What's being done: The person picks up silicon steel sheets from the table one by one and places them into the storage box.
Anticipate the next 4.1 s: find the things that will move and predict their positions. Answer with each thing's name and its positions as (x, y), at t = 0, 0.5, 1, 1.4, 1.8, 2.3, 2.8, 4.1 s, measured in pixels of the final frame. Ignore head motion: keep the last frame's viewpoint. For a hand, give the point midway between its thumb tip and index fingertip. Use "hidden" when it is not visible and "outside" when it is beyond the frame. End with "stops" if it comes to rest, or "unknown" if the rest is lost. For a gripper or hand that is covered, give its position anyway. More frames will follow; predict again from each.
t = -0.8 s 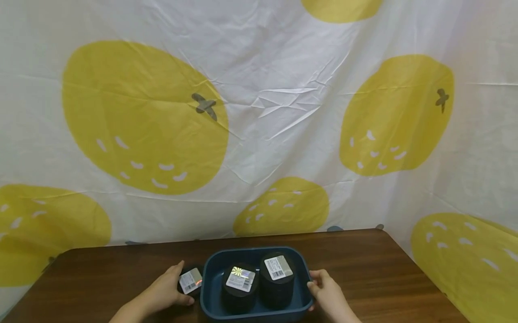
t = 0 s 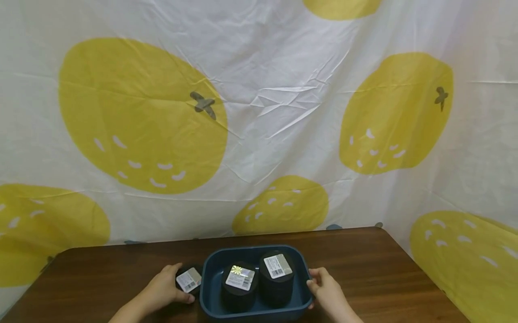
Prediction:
black round silicon steel sheet with barcode label: (189, 281) (183, 279) (180, 267) (186, 265) (197, 265) (219, 269) (232, 271) hidden
left hand: (189, 273) (184, 271) (183, 258) (188, 256) (199, 256) (218, 261) (230, 263) unknown

